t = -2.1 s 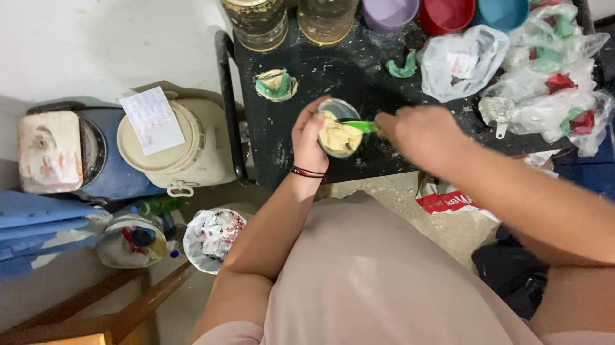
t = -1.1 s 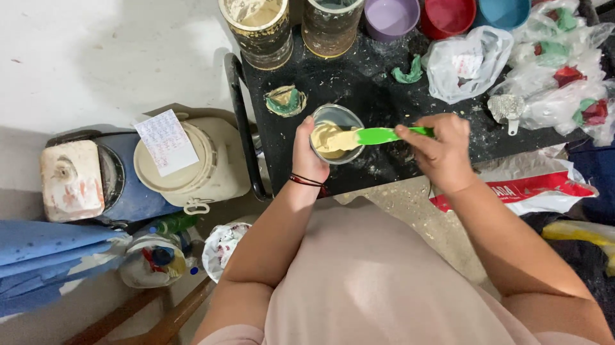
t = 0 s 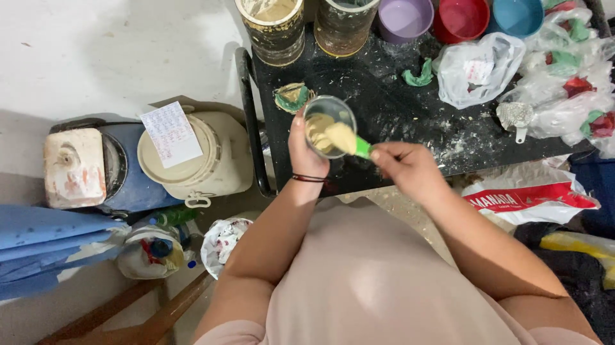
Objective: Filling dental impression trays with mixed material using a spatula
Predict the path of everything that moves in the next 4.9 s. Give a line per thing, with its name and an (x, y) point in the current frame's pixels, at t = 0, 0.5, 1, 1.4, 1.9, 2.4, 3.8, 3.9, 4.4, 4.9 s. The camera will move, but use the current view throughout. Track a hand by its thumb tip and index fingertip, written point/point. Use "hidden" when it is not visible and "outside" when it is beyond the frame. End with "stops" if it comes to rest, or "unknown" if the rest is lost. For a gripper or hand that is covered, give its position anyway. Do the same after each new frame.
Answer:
small mixing cup with yellow plaster: (329, 127) (285, 168) (284, 176) (287, 171) (300, 149) (314, 128) (298, 152) (300, 152) (302, 151) (328, 126)
green plastic spatula: (363, 148) (372, 79) (365, 83) (365, 80) (380, 78) (337, 149) (374, 84) (373, 87) (374, 89) (360, 124)
left hand: (298, 118)/(312, 103) (249, 159)/(272, 152) (248, 166)/(271, 157) (252, 160)/(274, 154) (265, 137)/(283, 127) (283, 120)/(293, 108) (265, 144)/(277, 132) (267, 145)/(280, 132) (269, 143)/(280, 132) (294, 112)/(315, 109)
right hand: (372, 158)/(368, 155) (380, 82)/(380, 74) (372, 86)/(371, 78) (375, 83)/(374, 76) (385, 83)/(388, 75) (346, 151)/(345, 146) (391, 92)/(386, 81) (386, 91)/(382, 81) (387, 93)/(382, 84) (377, 128)/(366, 119)

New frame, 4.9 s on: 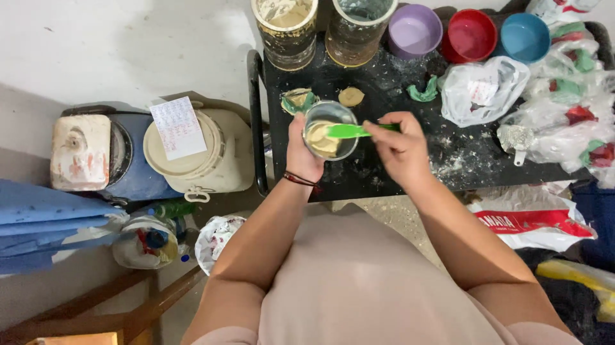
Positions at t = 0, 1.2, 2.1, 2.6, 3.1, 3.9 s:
small mixing cup with yellow plaster: (331, 130) (303, 142) (424, 154) (491, 163) stops
green plastic spatula: (361, 130) (367, 98) (478, 163) (515, 155) (498, 162) (502, 152)
green dental impression tray: (424, 92) (424, 92) (424, 92) (424, 92) (427, 93) (392, 95)
left hand: (299, 113)/(320, 113) (277, 133)/(287, 125) (403, 146)/(404, 136) (464, 168)/(458, 150) (406, 96)/(404, 86) (376, 90)/(372, 85)
right hand: (378, 135)/(367, 125) (376, 108)/(378, 97) (473, 173)/(464, 167) (517, 170)/(521, 161) (523, 172)/(520, 157) (507, 173)/(513, 163)

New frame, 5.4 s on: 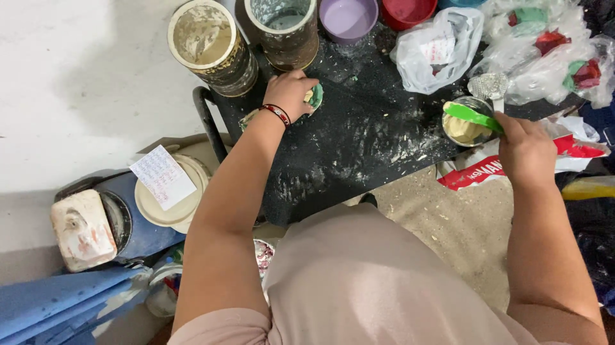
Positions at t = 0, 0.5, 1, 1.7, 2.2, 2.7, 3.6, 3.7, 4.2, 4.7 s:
small mixing cup with yellow plaster: (468, 122) (468, 122) (468, 122) (468, 122) (468, 122) (468, 122) (484, 125) (486, 124) (486, 120) (469, 116)
green plastic spatula: (477, 118) (462, 127) (339, 152) (328, 126) (346, 108) (368, 84) (501, 148) (514, 152) (499, 146) (448, 80)
left hand: (310, 108)/(318, 83) (309, 110)/(317, 85) (313, 102)/(314, 73) (308, 107)/(312, 86) (306, 106)/(311, 82) (307, 107)/(310, 79) (474, 144)/(494, 86) (471, 144)/(494, 86) (477, 145)/(490, 86) (422, 149)/(422, 119)
right hand: (509, 136)/(498, 113) (458, 153)/(461, 141) (357, 165)/(344, 151) (344, 142)/(334, 128) (369, 115)/(355, 104) (396, 99)/(381, 83) (537, 170)/(520, 158) (556, 166)/(538, 161) (520, 152)/(517, 153) (476, 90)/(470, 81)

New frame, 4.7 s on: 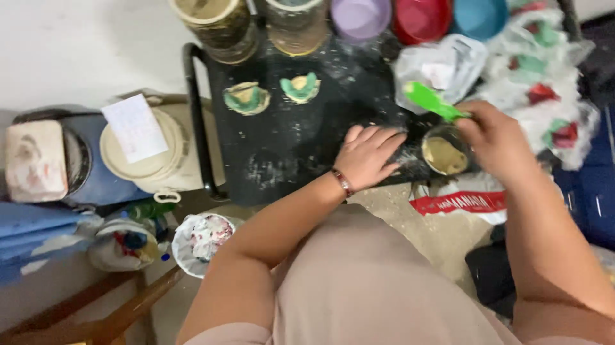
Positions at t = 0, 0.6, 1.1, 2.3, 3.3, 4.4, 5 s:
small mixing cup with yellow plaster: (446, 150) (446, 150) (446, 150) (446, 150) (446, 150) (439, 150) (291, 137)
green plastic spatula: (438, 105) (301, 75) (301, 65) (336, 81) (489, 160) (481, 158) (334, 126)
left hand: (397, 166)/(404, 136) (297, 138)/(294, 131) (310, 131)/(309, 111) (306, 130)/(308, 108) (393, 170)/(399, 134) (414, 146)/(415, 137) (264, 125)/(275, 111)
right hand: (460, 122)/(457, 112) (319, 60)/(320, 63) (317, 52)/(316, 52) (351, 87)/(346, 77) (502, 182)/(499, 173) (477, 168)/(472, 164) (351, 132)/(347, 123)

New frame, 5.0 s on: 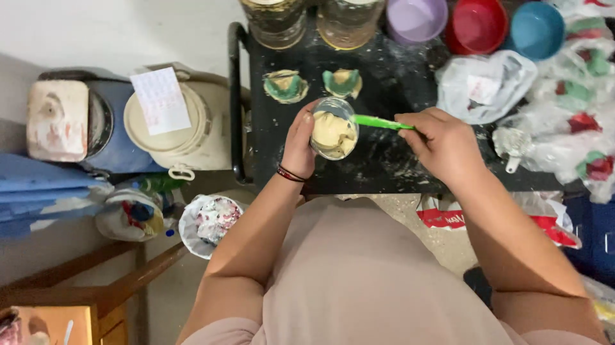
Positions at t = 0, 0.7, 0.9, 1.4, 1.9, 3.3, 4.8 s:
small mixing cup with yellow plaster: (333, 128) (291, 116) (289, 128) (284, 153) (274, 151) (274, 154) (292, 140)
green plastic spatula: (382, 123) (322, 150) (348, 105) (347, 62) (348, 54) (324, 65) (312, 134)
left hand: (310, 113)/(320, 100) (273, 105)/(278, 93) (263, 112)/(278, 107) (260, 136)/(282, 133) (249, 136)/(273, 132) (251, 139)/(274, 133) (264, 124)/(284, 119)
right hand: (399, 131)/(397, 122) (332, 154)/(329, 149) (359, 112)/(362, 113) (358, 63)/(352, 55) (365, 50)/(358, 45) (355, 59)/(342, 57) (338, 129)/(320, 130)

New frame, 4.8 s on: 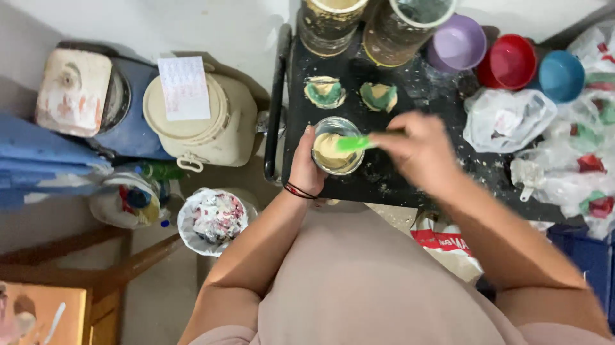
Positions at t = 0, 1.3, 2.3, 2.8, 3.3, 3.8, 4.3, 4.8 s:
small mixing cup with yellow plaster: (337, 146) (311, 159) (320, 164) (354, 146) (340, 149) (334, 156) (336, 153) (368, 150)
green plastic spatula: (362, 142) (361, 110) (402, 126) (398, 157) (430, 124) (408, 107) (403, 138) (416, 171)
left hand: (312, 126)/(329, 124) (282, 142)/(304, 140) (291, 142)/(314, 139) (332, 123)/(347, 121) (317, 128)/(334, 126) (308, 132)/(327, 133) (309, 130)/(328, 129) (348, 127)/(365, 130)
right hand: (388, 141)/(372, 139) (365, 131)/(366, 114) (412, 143)/(408, 126) (412, 166)/(408, 159) (440, 139)/(437, 132) (417, 122)/(414, 108) (415, 155)/(409, 144) (440, 181)/(428, 175)

